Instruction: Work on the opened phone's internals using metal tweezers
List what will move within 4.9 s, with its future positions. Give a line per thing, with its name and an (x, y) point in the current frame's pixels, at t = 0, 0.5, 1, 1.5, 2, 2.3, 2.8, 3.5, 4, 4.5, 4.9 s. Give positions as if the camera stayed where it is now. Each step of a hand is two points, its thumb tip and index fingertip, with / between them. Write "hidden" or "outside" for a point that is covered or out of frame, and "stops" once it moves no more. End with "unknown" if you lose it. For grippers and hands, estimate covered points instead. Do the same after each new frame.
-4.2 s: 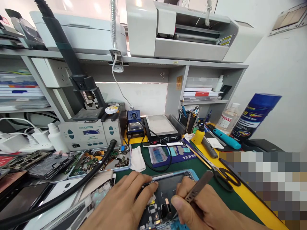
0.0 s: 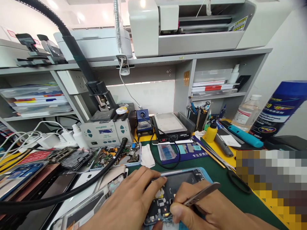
metal tweezers: (195, 200) (194, 195) (195, 197) (194, 194) (194, 195) (194, 195) (193, 195) (195, 196) (194, 194) stops
left hand: (160, 217)/(167, 184) (157, 218)/(167, 186) (156, 220)/(167, 186) (157, 219)/(167, 186) (156, 216)/(167, 185) (157, 216)/(167, 186) (155, 220)/(167, 187) (155, 218)/(167, 186) (155, 217)/(166, 183) (154, 217)/(165, 184) (155, 220)/(166, 186)
right hand: (173, 203)/(175, 216) (175, 202)/(177, 216) (174, 201)/(178, 217) (175, 200)/(181, 218) (175, 201)/(179, 218) (172, 201)/(177, 217) (173, 197)/(176, 212) (175, 196)/(177, 211) (173, 198)/(179, 216) (173, 199)/(180, 217) (174, 198)/(177, 215)

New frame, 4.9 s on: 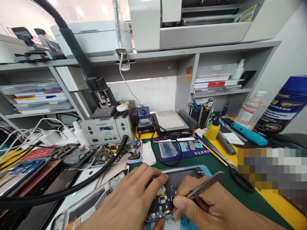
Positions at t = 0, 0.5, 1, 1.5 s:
metal tweezers: (197, 192) (196, 193) (197, 194) (198, 182)
left hand: (156, 217)/(168, 183) (158, 213)/(169, 183) (158, 211)/(168, 181) (156, 214)/(166, 181)
right hand: (176, 195)/(179, 213) (178, 196)/(183, 215) (178, 196)/(180, 213) (179, 181)/(186, 205)

